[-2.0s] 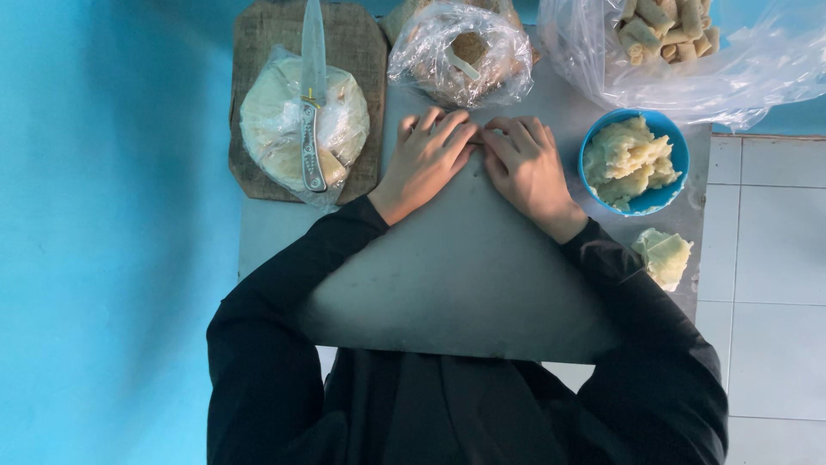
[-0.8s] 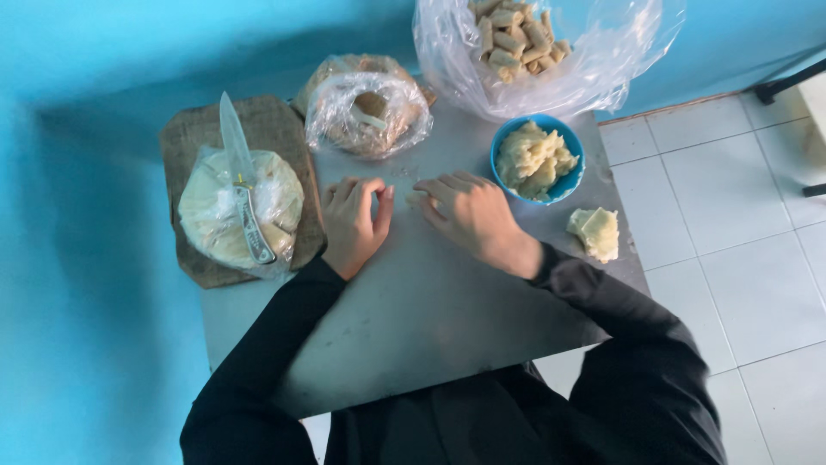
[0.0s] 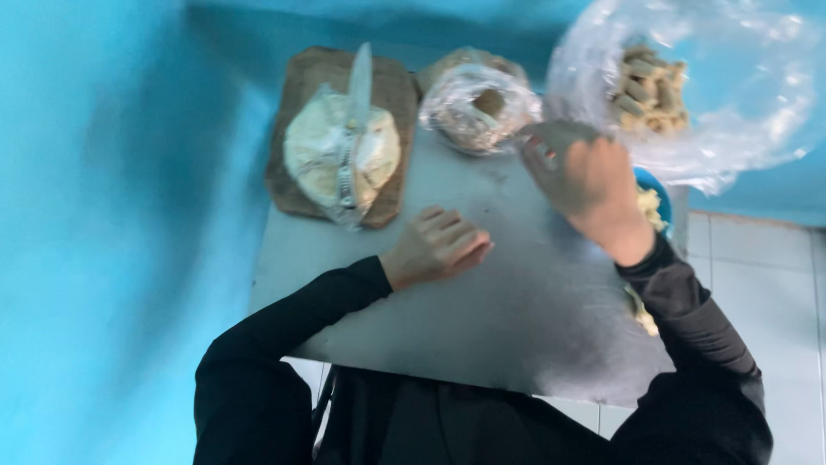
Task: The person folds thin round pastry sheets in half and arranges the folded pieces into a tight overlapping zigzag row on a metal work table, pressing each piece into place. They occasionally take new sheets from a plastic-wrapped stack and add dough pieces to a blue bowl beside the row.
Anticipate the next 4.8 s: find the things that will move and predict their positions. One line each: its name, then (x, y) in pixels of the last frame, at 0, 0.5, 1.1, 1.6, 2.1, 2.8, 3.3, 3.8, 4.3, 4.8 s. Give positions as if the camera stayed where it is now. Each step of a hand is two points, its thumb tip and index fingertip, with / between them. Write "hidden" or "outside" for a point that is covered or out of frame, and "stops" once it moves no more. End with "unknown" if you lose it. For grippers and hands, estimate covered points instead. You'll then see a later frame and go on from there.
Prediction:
kitchen knife: (352, 129) (334, 127) (356, 126) (285, 181) stops
plastic bag of round pastry sheets: (339, 155) (335, 161) (315, 182) (305, 184) (305, 180) (268, 159) (301, 172) (316, 167) (314, 171) (295, 175)
left hand: (485, 245)/(477, 242) (262, 172)/(258, 148) (222, 195)/(214, 203) (214, 113)/(192, 153) (218, 125)/(204, 110) (34, 55)/(47, 58) (133, 45)/(127, 40) (163, 28)/(163, 28) (149, 42)/(149, 37) (120, 48)/(121, 41)
right hand: (526, 154)/(537, 145) (313, 222)/(303, 191) (362, 172)/(355, 128) (293, 178)/(297, 115) (283, 101)/(258, 66) (224, 98)/(187, 78) (270, 145)/(261, 136) (259, 122)/(248, 105) (259, 130)/(248, 113) (224, 161)/(205, 139)

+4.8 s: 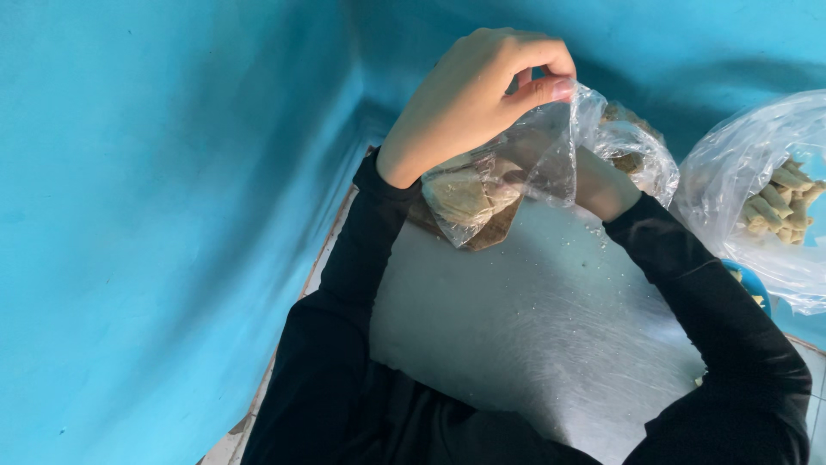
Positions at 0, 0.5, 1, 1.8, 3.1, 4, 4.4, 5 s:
plastic bag of round pastry sheets: (472, 191) (473, 192) (472, 192) (474, 180) (491, 194) (492, 186) (489, 189) (487, 172)
left hand: (578, 93)/(566, 82) (582, 102)/(570, 95) (573, 104)/(564, 101) (491, 145)/(513, 64) (556, 182)/(557, 168) (545, 174)/(550, 150) (558, 186)/(570, 170) (545, 163)/(529, 164)
right hand: (500, 185)/(485, 158) (480, 160)/(473, 127) (490, 156)/(483, 129) (521, 140)/(515, 107) (588, 182)/(590, 145) (584, 221)/(578, 177) (548, 166)/(552, 166) (561, 185)/(587, 195)

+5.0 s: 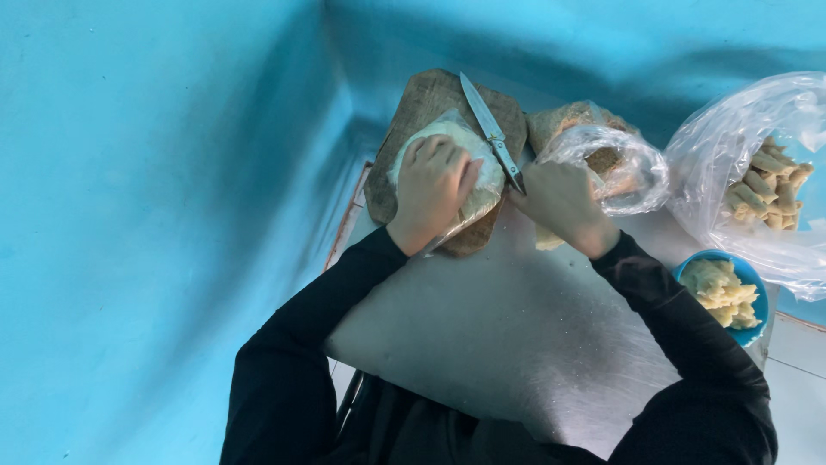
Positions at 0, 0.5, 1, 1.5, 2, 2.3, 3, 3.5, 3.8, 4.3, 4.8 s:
kitchen knife: (493, 134) (479, 164) (467, 169) (483, 192) (479, 183) stops
plastic bag of round pastry sheets: (445, 177) (454, 184) (455, 194) (463, 197) (464, 195) (464, 186) stops
wedge-shaped stack of pastry sheets: (547, 236) (547, 236) (547, 236) (547, 236) (656, 340) (701, 348) outside outside outside outside outside
left hand: (478, 164)/(464, 165) (465, 175)/(455, 176) (473, 183)/(466, 163) (503, 243)/(493, 173) (510, 233)/(511, 165) (612, 290)/(596, 203) (739, 309)/(787, 337) (794, 323)/outside (771, 321)/(790, 327) (758, 329)/(771, 319) (749, 302)/(765, 280)
right hand: (508, 185)/(535, 193) (489, 223)/(512, 238) (474, 237)/(502, 236) (555, 263)/(575, 256) (589, 271)/(593, 259) (648, 279)/(632, 261) (798, 370)/outside (770, 376)/(806, 369) (769, 366)/(795, 355) (792, 333)/(809, 328) outside/(819, 262)

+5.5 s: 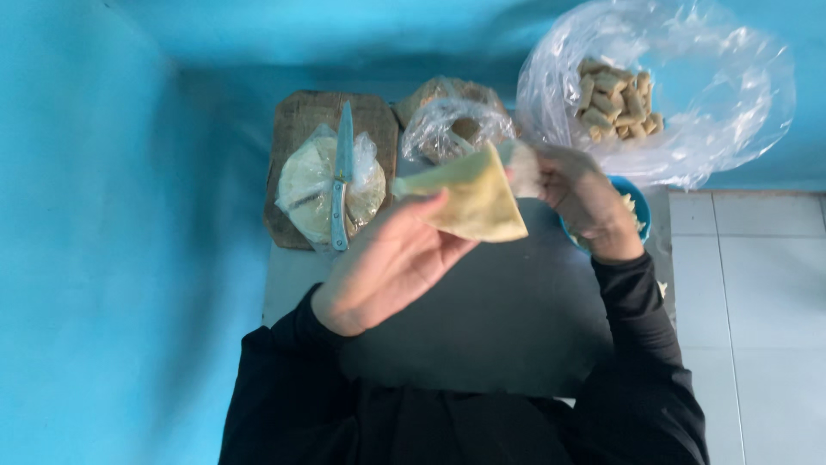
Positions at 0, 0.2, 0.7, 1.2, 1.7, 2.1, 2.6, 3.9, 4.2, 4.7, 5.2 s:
wedge-shaped stack of pastry sheets: (470, 198) (395, 172) (380, 110) (408, 93) (581, 129) (585, 167) (569, 145) (462, 120) (451, 98) (459, 100) (462, 98)
thin pastry sheet: (523, 168) (493, 203) (491, 195) (496, 199) (490, 188) (481, 170) (481, 170) (481, 170) (481, 170) hidden hidden
thin pastry sheet: hidden hidden hidden hidden hidden hidden hidden (538, 192) (508, 190) (501, 214) (502, 217)
left hand: (440, 192)/(482, 173) (343, 174)/(390, 153) (328, 140)/(363, 106) (357, 120)/(387, 89) (515, 147)/(564, 121) (525, 153)/(599, 162) (538, 163)/(578, 187) (408, 148)/(454, 111) (388, 125)/(439, 92) (398, 121)/(454, 89) (400, 122)/(455, 87)
right hand: (545, 156)/(520, 151) (509, 196)/(499, 186) (501, 226)/(482, 205) (507, 234)/(486, 213) (512, 262)/(510, 234) (566, 240)/(595, 220) (565, 192)/(578, 174) (554, 167)/(540, 162) (525, 201)/(516, 182) (489, 246)/(478, 224) (487, 259)/(474, 234)

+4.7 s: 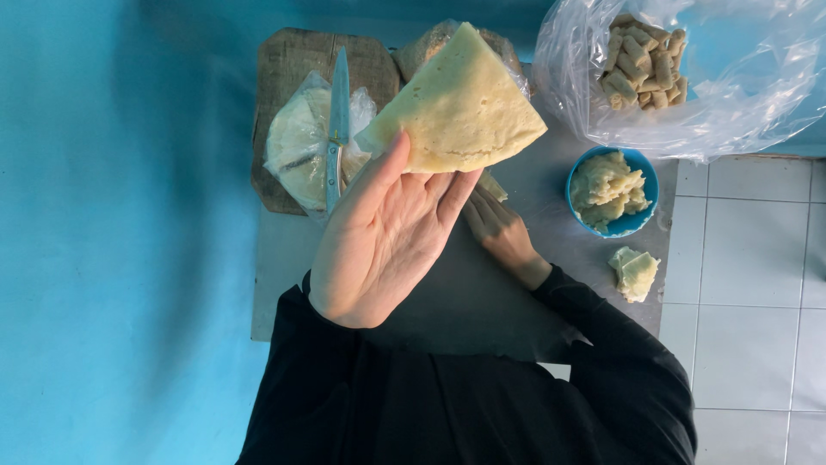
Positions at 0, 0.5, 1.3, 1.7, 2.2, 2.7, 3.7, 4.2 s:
wedge-shaped stack of pastry sheets: (456, 108) (459, 106) (489, 146) (476, 145) (468, 144) (426, 142) (409, 107) (421, 111)
thin pastry sheet: (490, 187) (491, 190) hidden hidden hidden (448, 217) hidden hidden
thin pastry sheet: hidden hidden hidden hidden (523, 108) (572, 112) (471, 185) (474, 191)
left hand: (394, 137)/(451, 94) (396, 137)/(452, 92) (440, 174)/(498, 155) (451, 184)/(492, 156) (438, 168)/(489, 134) (387, 181)/(433, 139) (358, 149)/(402, 102) (374, 156)/(414, 109)
right hand: (477, 217)/(467, 195) (474, 229)/(463, 205) (474, 191)/(480, 174) (495, 169)/(503, 158) (543, 116)/(543, 108) (612, 91)/(584, 83) (460, 220)/(451, 199) (443, 242)/(444, 209)

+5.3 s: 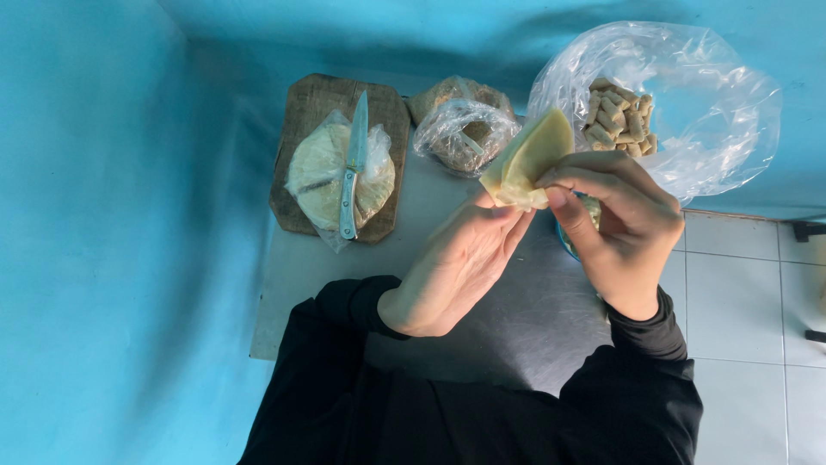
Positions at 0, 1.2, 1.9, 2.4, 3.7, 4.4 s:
wedge-shaped stack of pastry sheets: (528, 158) (518, 141) (519, 131) (522, 124) (542, 182) (442, 115)
thin pastry sheet: hidden hidden (517, 162) (519, 141) (648, 123) (471, 213)
left hand: (505, 207)/(541, 159) (506, 182)/(526, 165) (506, 168)/(530, 133) (500, 156)/(525, 125) (500, 195)/(539, 175) (385, 141)/(432, 115)
right hand: (549, 193)/(557, 181) (507, 190)/(534, 168) (537, 169)/(538, 157) (532, 146)/(542, 135) (691, 103)/(672, 81) (496, 223)/(492, 203)

